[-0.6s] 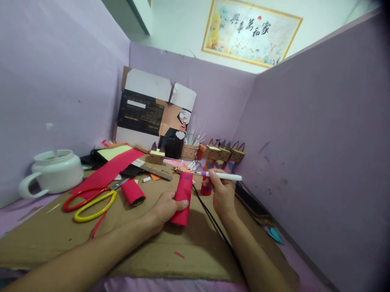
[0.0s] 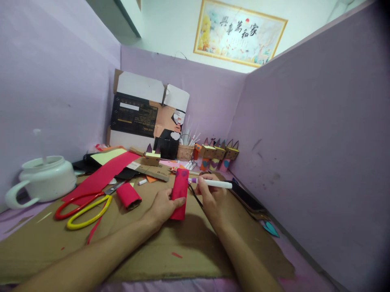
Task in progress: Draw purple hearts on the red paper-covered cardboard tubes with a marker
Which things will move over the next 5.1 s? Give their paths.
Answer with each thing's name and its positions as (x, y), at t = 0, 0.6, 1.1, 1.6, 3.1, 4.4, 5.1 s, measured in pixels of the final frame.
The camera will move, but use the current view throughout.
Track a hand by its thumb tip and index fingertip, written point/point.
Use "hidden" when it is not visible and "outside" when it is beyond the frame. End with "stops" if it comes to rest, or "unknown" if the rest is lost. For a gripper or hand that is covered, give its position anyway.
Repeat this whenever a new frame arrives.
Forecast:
white marker with purple tip: (210, 182) (206, 183) (205, 183) (204, 187) (207, 184) (203, 184) (202, 186)
right hand: (200, 178)/(198, 181) (197, 179)/(195, 182) (195, 179)/(194, 182) (194, 183)/(192, 185) (197, 179)/(196, 182) (193, 181)/(192, 183) (191, 183)/(191, 186)

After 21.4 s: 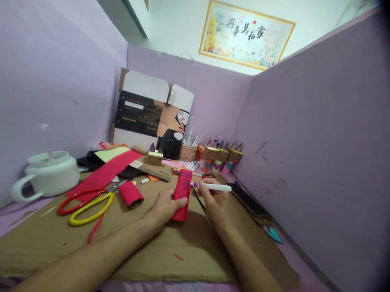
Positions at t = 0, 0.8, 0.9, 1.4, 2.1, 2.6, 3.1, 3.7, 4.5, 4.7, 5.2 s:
right hand: (200, 182)/(199, 185) (197, 184)/(197, 188) (196, 184)/(196, 189) (196, 185)/(197, 189) (200, 182)/(198, 184) (200, 183)/(199, 185) (197, 184)/(197, 186) (199, 183)/(199, 187) (200, 182)/(198, 184) (206, 180)/(203, 182) (198, 180)/(198, 176)

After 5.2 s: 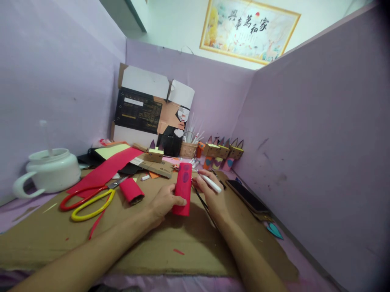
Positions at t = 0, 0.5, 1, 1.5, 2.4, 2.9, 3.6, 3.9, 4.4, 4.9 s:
white marker with purple tip: (208, 181) (208, 181) (220, 179) (210, 189) (207, 189) (206, 191) (209, 189) (208, 190) (206, 191) (212, 190)
right hand: (199, 177)/(199, 173) (195, 182)/(198, 172) (211, 172)/(208, 169) (200, 185)/(200, 187) (198, 186)/(197, 188) (197, 188)/(196, 192) (200, 185)/(198, 188) (199, 185)/(198, 188) (197, 187)/(197, 191) (202, 184)/(201, 189)

